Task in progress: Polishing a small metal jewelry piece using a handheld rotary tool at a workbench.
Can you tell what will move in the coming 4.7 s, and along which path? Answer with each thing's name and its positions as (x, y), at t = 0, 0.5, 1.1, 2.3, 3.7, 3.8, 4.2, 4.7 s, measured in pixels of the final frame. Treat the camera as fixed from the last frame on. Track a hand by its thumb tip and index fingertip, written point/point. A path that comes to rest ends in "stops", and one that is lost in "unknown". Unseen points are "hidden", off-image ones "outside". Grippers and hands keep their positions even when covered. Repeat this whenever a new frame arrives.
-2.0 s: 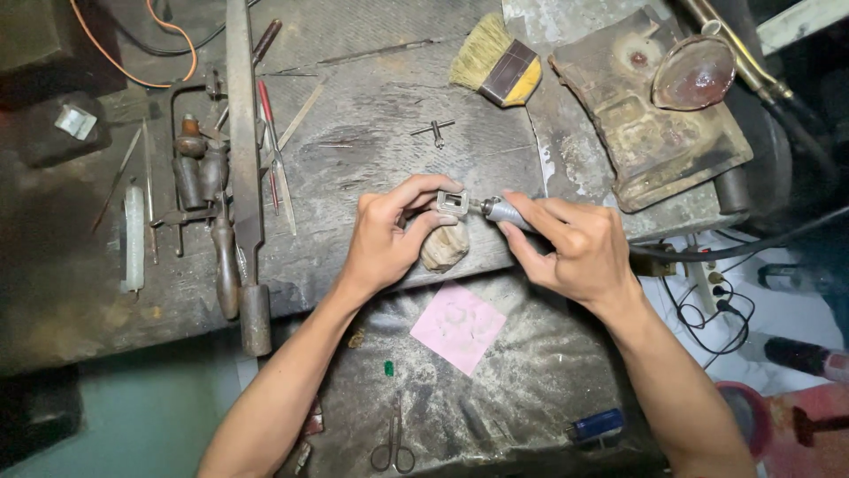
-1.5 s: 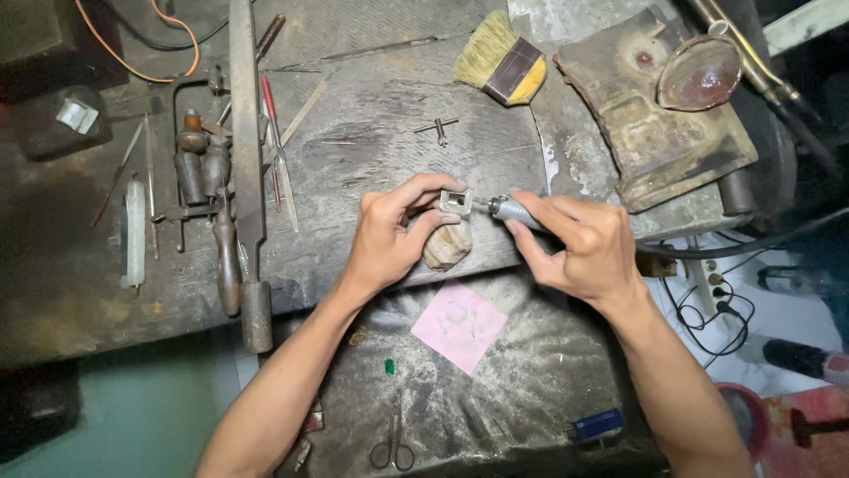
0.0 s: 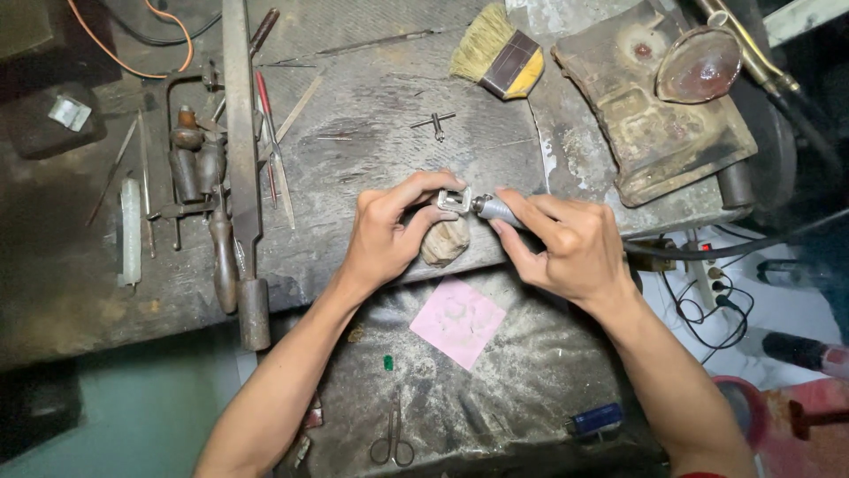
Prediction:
small silver ring with rectangular setting: (454, 199) (454, 200) (452, 198) (454, 201) (454, 201) (453, 201) (453, 196) (433, 182)
silver rotary tool handpiece: (501, 210) (506, 209) (500, 210) (503, 210) (504, 212) (506, 210) (506, 209) (527, 212)
left hand: (452, 206)/(461, 186) (451, 207)/(462, 184) (453, 207)/(461, 185) (454, 209)/(462, 187) (452, 208)/(461, 189) (452, 207)/(461, 188) (453, 206)/(460, 185) (437, 198)/(435, 165)
right hand: (501, 220)/(497, 199) (504, 217)/(499, 196) (501, 220)/(494, 201) (503, 219)/(496, 200) (505, 222)/(500, 204) (506, 221)/(501, 202) (506, 219)/(501, 199) (528, 222)/(524, 201)

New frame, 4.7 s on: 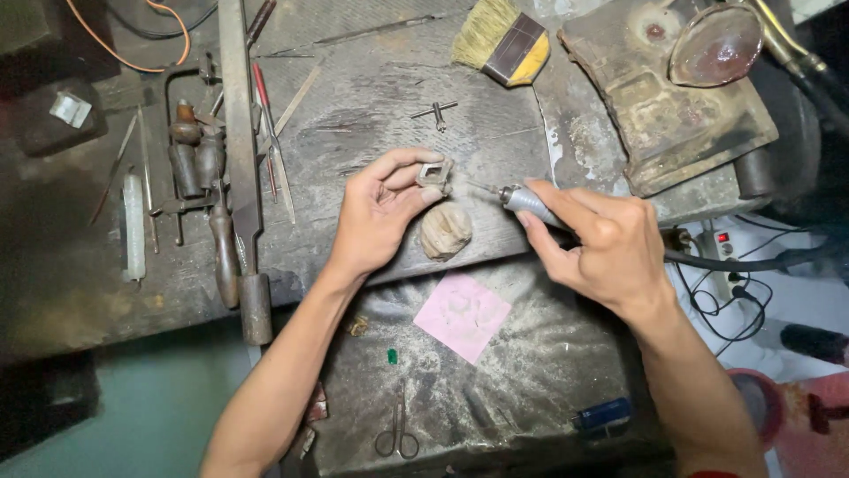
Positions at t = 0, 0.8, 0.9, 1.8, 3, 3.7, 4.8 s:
small silver ring with rectangular setting: (434, 174) (439, 183) (439, 184) (456, 205) (408, 155) (422, 174) (432, 180)
silver rotary tool handpiece: (531, 204) (526, 210) (526, 211) (510, 211) (513, 183) (509, 182) (514, 195)
left hand: (438, 191)/(436, 156) (444, 202)/(442, 162) (444, 201)/(439, 162) (444, 203)/(456, 181) (409, 168)/(403, 140) (422, 183)/(407, 169) (442, 195)/(417, 166)
right hand: (532, 215)/(528, 193) (525, 221)/(525, 199) (523, 221)/(522, 199) (512, 224)/(503, 200) (507, 190)/(513, 163) (503, 188)/(515, 163) (509, 201)/(506, 185)

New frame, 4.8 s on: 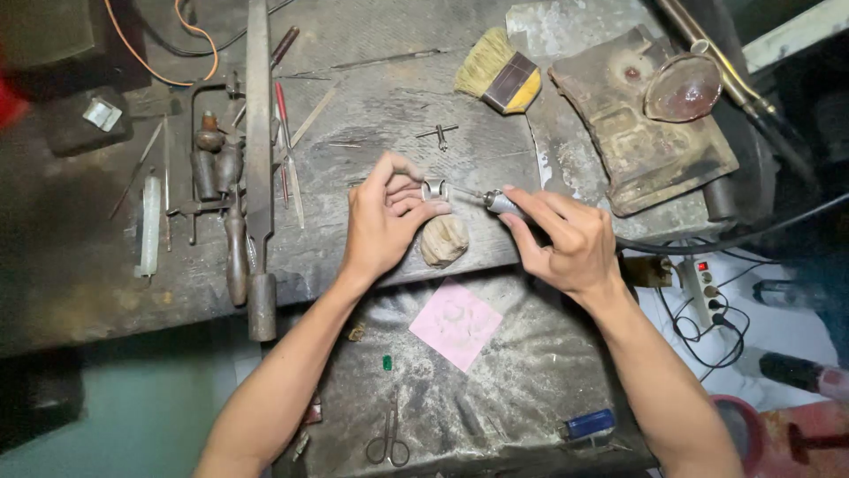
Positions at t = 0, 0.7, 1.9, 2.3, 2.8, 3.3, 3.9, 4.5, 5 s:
left hand: (444, 206)/(421, 179) (447, 204)/(445, 178) stops

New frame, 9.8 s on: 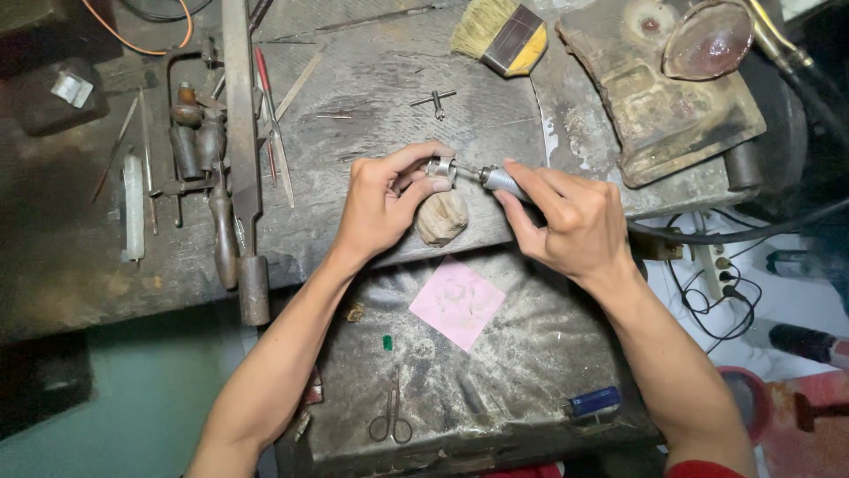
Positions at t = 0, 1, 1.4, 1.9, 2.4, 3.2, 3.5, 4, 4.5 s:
small silver ring with rectangular setting: (442, 169) (441, 168) (441, 169) (440, 169) (440, 170) (438, 166) (440, 169) (427, 164) (423, 161)
silver rotary tool handpiece: (507, 182) (505, 184) (506, 189) (505, 191) (507, 190) (539, 179) (554, 165) (519, 161) (522, 159)
left hand: (446, 182)/(444, 155) (448, 183)/(445, 154) (452, 182)/(448, 151) (452, 181)/(450, 153) (450, 178)/(448, 156) (446, 180)/(443, 152) (448, 174)/(457, 153) (445, 182)/(427, 173) (439, 179)/(413, 167)
right hand: (503, 191)/(503, 173) (502, 193)/(502, 175) (501, 197)/(502, 180) (503, 201)/(503, 184) (505, 198)/(506, 182) (528, 185)/(534, 162) (548, 177)/(563, 143) (511, 170)/(525, 140) (511, 165)/(527, 137)

